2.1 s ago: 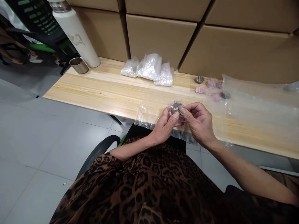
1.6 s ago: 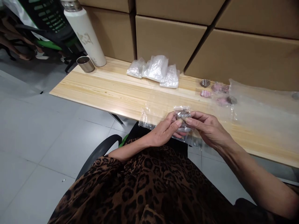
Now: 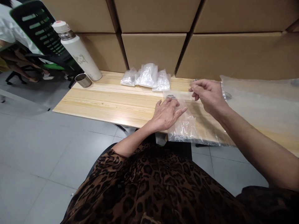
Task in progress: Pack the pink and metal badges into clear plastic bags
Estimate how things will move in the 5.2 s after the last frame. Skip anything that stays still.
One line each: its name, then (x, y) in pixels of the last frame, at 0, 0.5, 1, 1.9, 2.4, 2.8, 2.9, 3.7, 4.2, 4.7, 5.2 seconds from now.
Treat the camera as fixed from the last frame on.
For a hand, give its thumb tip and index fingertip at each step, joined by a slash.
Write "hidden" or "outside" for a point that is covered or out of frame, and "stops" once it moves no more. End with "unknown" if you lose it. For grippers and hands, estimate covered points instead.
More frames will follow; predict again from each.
metal badge in wrapper: (171, 98) (177, 99) (186, 99) (177, 104) (184, 99) (176, 88) (173, 84) (185, 104) hidden hidden hidden
clear plastic bag: (194, 119) (196, 117) (195, 120) (191, 107) (197, 110) (185, 100) (184, 94) (196, 105) (170, 89) (145, 80) (133, 76)
left hand: (185, 107)/(179, 108) (168, 100)/(165, 93) unknown

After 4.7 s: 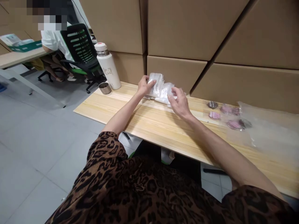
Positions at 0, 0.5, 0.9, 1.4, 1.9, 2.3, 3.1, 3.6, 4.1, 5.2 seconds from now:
clear plastic bag: (164, 96) (150, 90) (149, 89) (153, 86) stops
clear plastic bag: (269, 131) (269, 131) (269, 131) outside outside (232, 148) (202, 138) (196, 135) stops
pink badge in wrapper: (214, 115) (214, 115) (214, 115) (214, 115) (214, 115) (214, 115) (218, 114) (226, 109) (187, 129) (191, 132)
metal badge in wrapper: (213, 105) (213, 105) (213, 105) (213, 105) (213, 105) (213, 105) (213, 105) (212, 104) (211, 103) (196, 136)
right hand: (166, 93)/(167, 87) (158, 93)/(156, 90) (189, 97)/(189, 92) (256, 128)/(254, 137) (259, 135)/(257, 143) (196, 144)/(191, 144) (210, 117)/(218, 115) (223, 111)/(225, 109) (210, 105)/(210, 103) (198, 139)/(198, 134)

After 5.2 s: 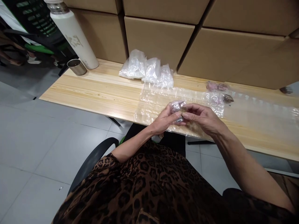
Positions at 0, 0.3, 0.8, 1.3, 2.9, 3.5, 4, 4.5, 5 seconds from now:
clear plastic bag: (178, 109) (178, 109) (178, 109) (190, 117) (207, 123) (210, 125) (209, 122) (211, 121) (214, 111)
metal badge in wrapper: (180, 112) (180, 113) (184, 109) (199, 110) hidden (189, 104) (190, 103) (195, 103) (190, 110)
left hand: (183, 112)/(184, 104) (183, 110)/(183, 108) (180, 109)/(180, 103) (154, 107)/(149, 108) (180, 97)/(177, 88) (195, 97)/(193, 100) (193, 93)/(194, 96) (195, 97)/(195, 94) (203, 97)/(199, 97)
right hand: (181, 115)/(182, 111) (182, 112)/(180, 113) (183, 109)/(182, 110) (196, 107)/(202, 115) unknown

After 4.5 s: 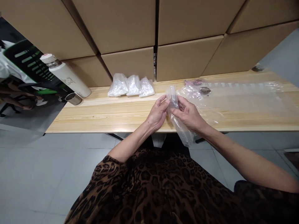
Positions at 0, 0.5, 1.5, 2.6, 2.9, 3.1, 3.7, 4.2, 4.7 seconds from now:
clear plastic bag: (183, 115) (184, 106) (178, 106) (169, 109) (169, 111) (167, 112) (158, 107) (140, 85) (157, 90)
metal badge in wrapper: (173, 103) (171, 110) (171, 101) (163, 101) (163, 102) (160, 102) (142, 89) (129, 79) (143, 90)
left hand: (171, 99)/(170, 96) (175, 97)/(174, 97) (174, 97)/(173, 93) (162, 89)/(159, 89) (158, 90)/(157, 88) (156, 89)/(155, 91) (159, 94)/(155, 95) (125, 76)/(127, 70) (136, 87)/(143, 80)
right hand: (167, 110)/(167, 100) (176, 109)/(172, 98) (176, 112)/(170, 99) (169, 108)/(176, 110) (168, 104)/(173, 96) (163, 100)/(168, 102) (156, 112)/(164, 103) (167, 116)/(169, 109) (156, 95)/(151, 96)

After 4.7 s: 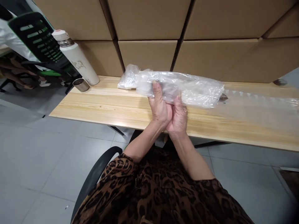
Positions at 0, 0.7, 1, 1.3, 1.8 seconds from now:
clear plastic bag: (178, 88) (154, 86) (172, 91) (180, 95) (182, 105)
metal badge in wrapper: (161, 86) (140, 86) (168, 88) hidden hidden
left hand: (154, 81)/(161, 75) (135, 81)/(137, 71) (168, 78)/(170, 75) (181, 88)/(180, 90) (191, 106)/(184, 101)
right hand: (177, 93)/(169, 93) (232, 100)/(221, 104) (184, 118)/(183, 105) (184, 108)/(189, 107) (177, 107)/(190, 89)

